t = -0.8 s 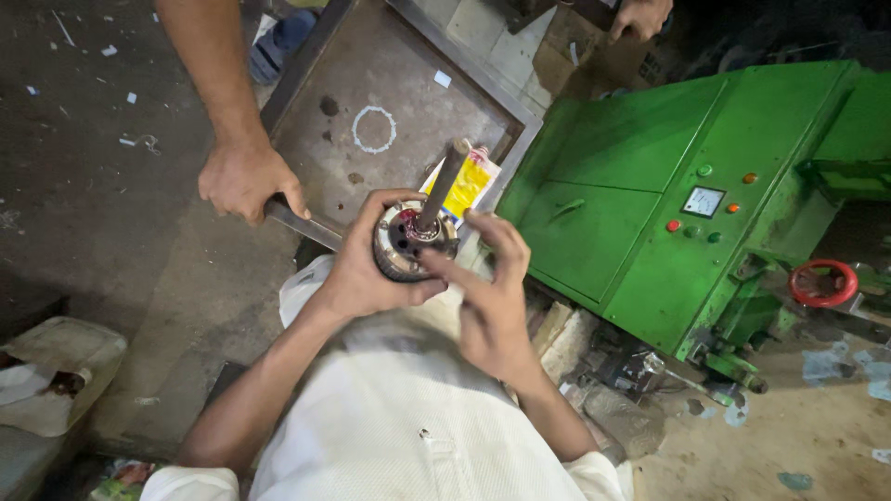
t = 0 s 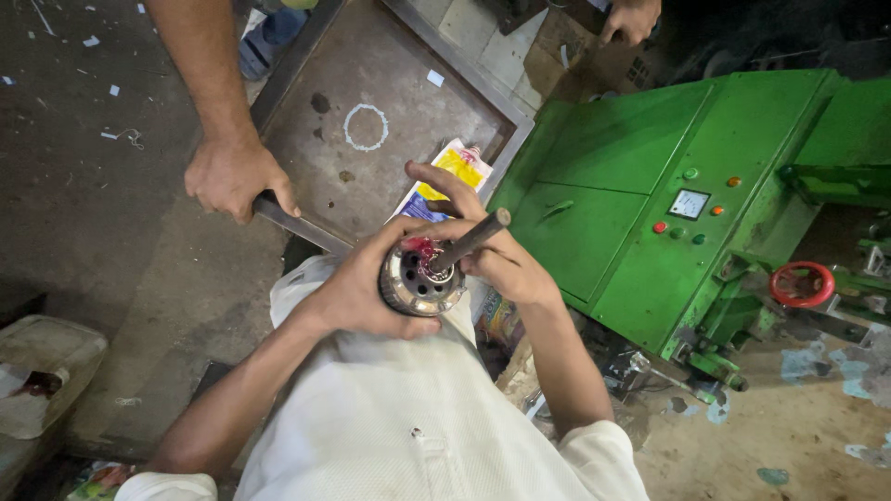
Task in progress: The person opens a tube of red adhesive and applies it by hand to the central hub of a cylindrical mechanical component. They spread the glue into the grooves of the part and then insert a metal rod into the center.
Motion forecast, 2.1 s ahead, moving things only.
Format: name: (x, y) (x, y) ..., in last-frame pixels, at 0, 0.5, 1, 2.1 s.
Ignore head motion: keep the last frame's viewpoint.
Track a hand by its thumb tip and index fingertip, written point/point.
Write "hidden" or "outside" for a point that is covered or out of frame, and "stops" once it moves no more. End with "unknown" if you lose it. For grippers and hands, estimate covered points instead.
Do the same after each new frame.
cylindrical metal rotor with shaft: (423, 274) (414, 259) (405, 248) (412, 249)
left hand: (432, 328)/(436, 233) (428, 310)/(425, 225) (424, 293)/(410, 214) (423, 294)/(411, 217)
right hand: (465, 273)/(412, 240) (443, 265)/(401, 242) (444, 247)/(416, 225) (432, 228)/(420, 244)

